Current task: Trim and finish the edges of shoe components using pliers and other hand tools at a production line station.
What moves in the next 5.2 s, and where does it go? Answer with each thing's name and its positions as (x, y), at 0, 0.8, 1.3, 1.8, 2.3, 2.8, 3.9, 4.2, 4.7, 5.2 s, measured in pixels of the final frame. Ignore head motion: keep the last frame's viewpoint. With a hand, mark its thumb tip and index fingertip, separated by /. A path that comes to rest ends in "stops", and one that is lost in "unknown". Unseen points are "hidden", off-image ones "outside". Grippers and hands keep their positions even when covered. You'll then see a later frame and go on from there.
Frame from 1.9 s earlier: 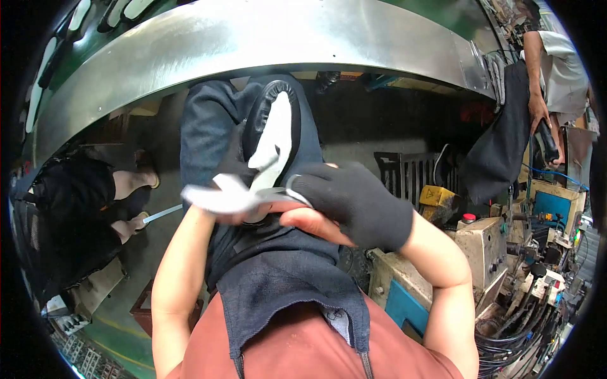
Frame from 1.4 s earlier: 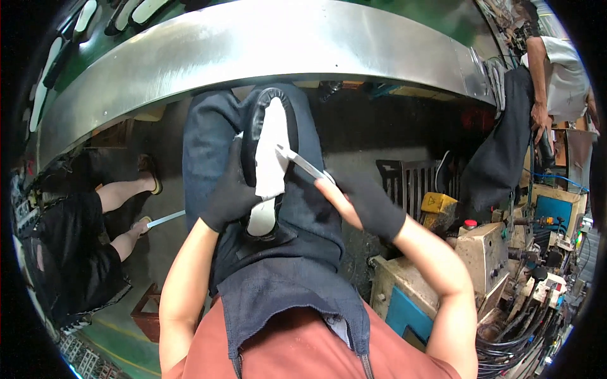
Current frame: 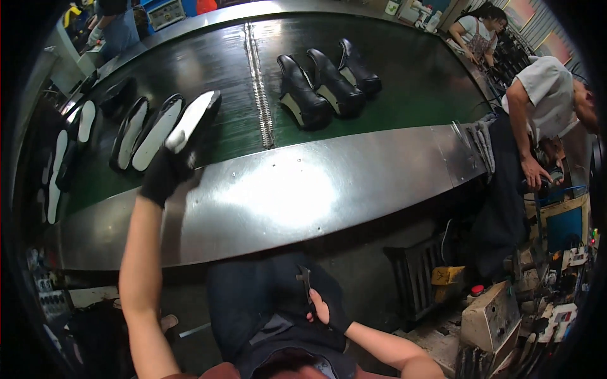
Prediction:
metal lasting pliers: (305, 284) (271, 340) (259, 329) (268, 335) (278, 341) hidden (280, 313) (277, 312) (296, 326) (287, 322)
black shoe with white insole: (193, 123) (247, 335) (245, 329) (262, 377) (250, 350) (269, 367) (269, 306) (265, 304) (270, 304) (266, 309)
left hand: (184, 152)/(187, 145) (204, 300)/(244, 295) (212, 309)/(249, 311) outside/(263, 352) (235, 345)/(260, 336) (240, 357)/(266, 330) (252, 303)/(260, 289) (258, 295)/(242, 278) (261, 327)/(269, 321) (280, 345)/(252, 317)
right hand: (312, 291)/(306, 304) (285, 353)/(283, 355) (266, 345)/(262, 339) outside/(309, 373) (277, 352)/(275, 349) outside/(302, 370) (291, 320)/(307, 323) (297, 327)/(316, 314) (305, 336)/(315, 339) (297, 334)/(307, 332)

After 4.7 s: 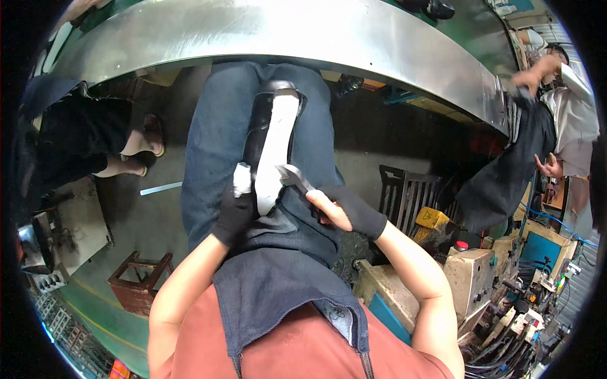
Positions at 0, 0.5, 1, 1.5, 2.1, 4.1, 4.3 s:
metal lasting pliers: (299, 181) (293, 168) (324, 184) (295, 167) (224, 302) (320, 196) (321, 165)
black shoe with white insole: (273, 147) (269, 146) (286, 150) (284, 133) (273, 135) outside outside
left hand: (252, 175)/(261, 173) (270, 203)/(247, 156) (267, 166)/(251, 133) (273, 172)/(258, 142) (263, 138)/(243, 113) outside outside
right hand: (309, 194)/(315, 209) (303, 186)/(311, 192) (335, 209)/(334, 220) (310, 177)/(327, 169) (260, 289)/(279, 272) (321, 210)/(310, 226) (321, 180)/(310, 201)

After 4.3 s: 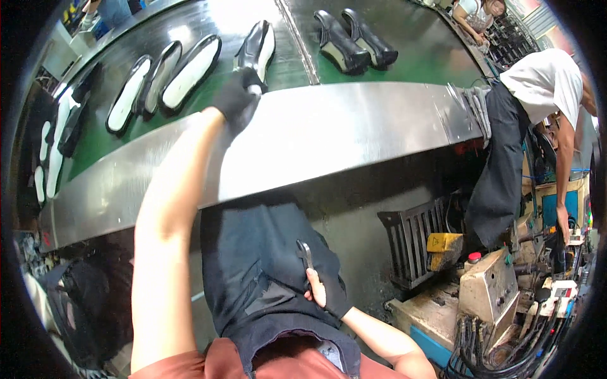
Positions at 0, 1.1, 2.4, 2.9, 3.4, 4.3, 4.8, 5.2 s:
metal lasting pliers: (306, 258) (312, 269) (250, 268) (273, 315) (294, 351) (304, 351) (263, 254) (262, 262)
black shoe with white insole: (256, 53) (256, 80) (256, 80) hidden hidden hidden hidden hidden
black shoe with white insole: (192, 73) (200, 270) (237, 294) (252, 336) (262, 334) (253, 324) (251, 276) (252, 270)
left hand: (252, 92)/(246, 75) (163, 250)/(158, 227) (201, 258)/(243, 251) (241, 334)/(244, 299) (249, 313)/(260, 306) (220, 289)/(252, 275) (246, 276)/(223, 255) (265, 282)/(230, 261)
right hand: (309, 272)/(308, 288) (317, 279)/(306, 284) (256, 291)/(259, 298) (302, 355)/(303, 338) (295, 347)/(291, 331) (294, 345)/(287, 327) (271, 263)/(268, 281) (276, 272)/(292, 262)

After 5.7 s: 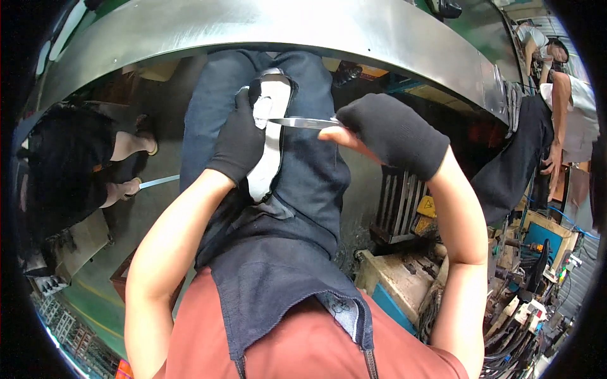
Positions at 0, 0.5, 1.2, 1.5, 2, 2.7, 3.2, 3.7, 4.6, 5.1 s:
metal lasting pliers: (303, 122) (302, 162) (315, 205) (321, 177) (292, 158) (273, 181) (305, 147) (287, 166) (318, 174) (301, 100)
black shoe with white insole: (268, 135) (277, 133) (223, 146) (289, 140) (278, 123) (276, 128) (288, 131) (287, 139) (270, 113) outside
left hand: (265, 118)/(242, 89) (257, 159)/(259, 154) (226, 110)/(210, 65) (277, 179)/(254, 145) (266, 156)/(244, 127) (243, 123)/(267, 115) (276, 125)/(272, 109) (271, 131)/(282, 119) (279, 116)/(265, 79) outside
right hand: (322, 143)/(348, 137) (312, 179)/(324, 187) (334, 224)/(336, 216) (333, 199)/(337, 201) (307, 170)/(327, 159) (292, 191)/(302, 184) (323, 167)/(331, 168) (299, 207)/(319, 193) (319, 184)/(302, 196) (308, 101)/(299, 118)

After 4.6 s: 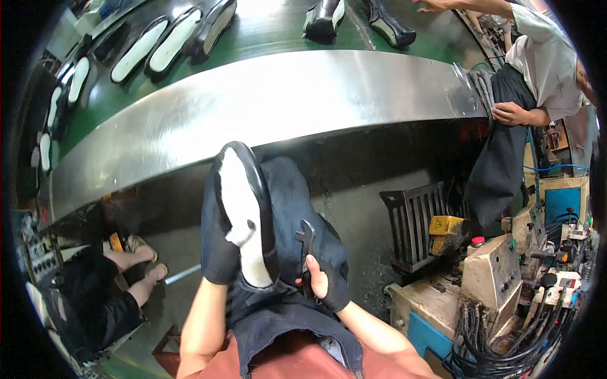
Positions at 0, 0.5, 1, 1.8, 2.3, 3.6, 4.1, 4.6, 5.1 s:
metal lasting pliers: (306, 246) (273, 187) (278, 200) (275, 240) (273, 260) (289, 323) (266, 263) (315, 353) (272, 211)
black shoe with white insole: (246, 214) (276, 9) (268, 20) (268, 20) (268, 20) hidden hidden hidden hidden
black shoe with white insole: (212, 28) (212, 28) (203, 38) (258, 244) (231, 258) (239, 295) (239, 258) (261, 315) (261, 233)
left hand: (251, 218)/(233, 187) (272, 47)/(275, 28) (194, 43)/(204, 46) (249, 205)/(251, 180) (228, 243)/(224, 214) (262, 327)/(256, 292) (213, 238)/(242, 230) (243, 306)/(241, 273) (245, 238)/(231, 217)
right hand: (308, 256)/(299, 268) (278, 187)/(277, 202) (283, 207)/(284, 221) (282, 258)/(274, 269) (285, 283)/(280, 293) (290, 329)/(289, 316) (262, 282)/(262, 278) (308, 341)/(309, 324) (281, 211)/(276, 229)

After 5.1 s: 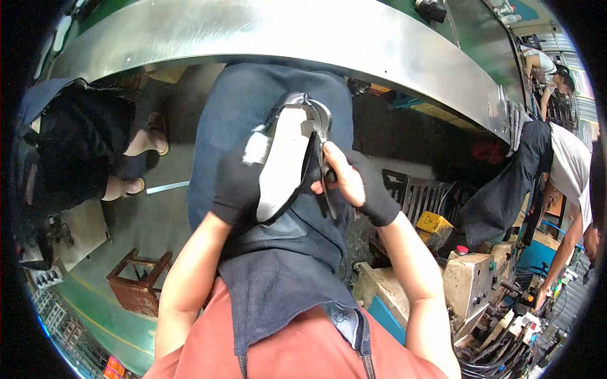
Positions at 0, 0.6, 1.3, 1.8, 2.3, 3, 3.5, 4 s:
metal lasting pliers: (319, 135) (316, 162) (315, 189) (305, 205) (328, 200) (307, 177) (299, 168) (303, 167)
black shoe with white insole: (285, 159) (298, 152) (290, 155) (299, 154) (290, 153) (290, 137) (277, 140) (289, 142)
left hand: (269, 158)/(257, 131) (289, 148)/(269, 120) (274, 205)/(250, 172) (290, 206)/(260, 162) (282, 176)/(257, 136) (268, 163)/(252, 141) (255, 147)/(258, 140) (257, 135)/(285, 142)
right hand: (332, 137)/(314, 157) (331, 176)/(339, 171) (322, 205)/(328, 210) (311, 214)/(314, 206) (338, 224)/(342, 229) (323, 186)/(345, 193) (316, 184)/(324, 190) (318, 182)/(333, 174)

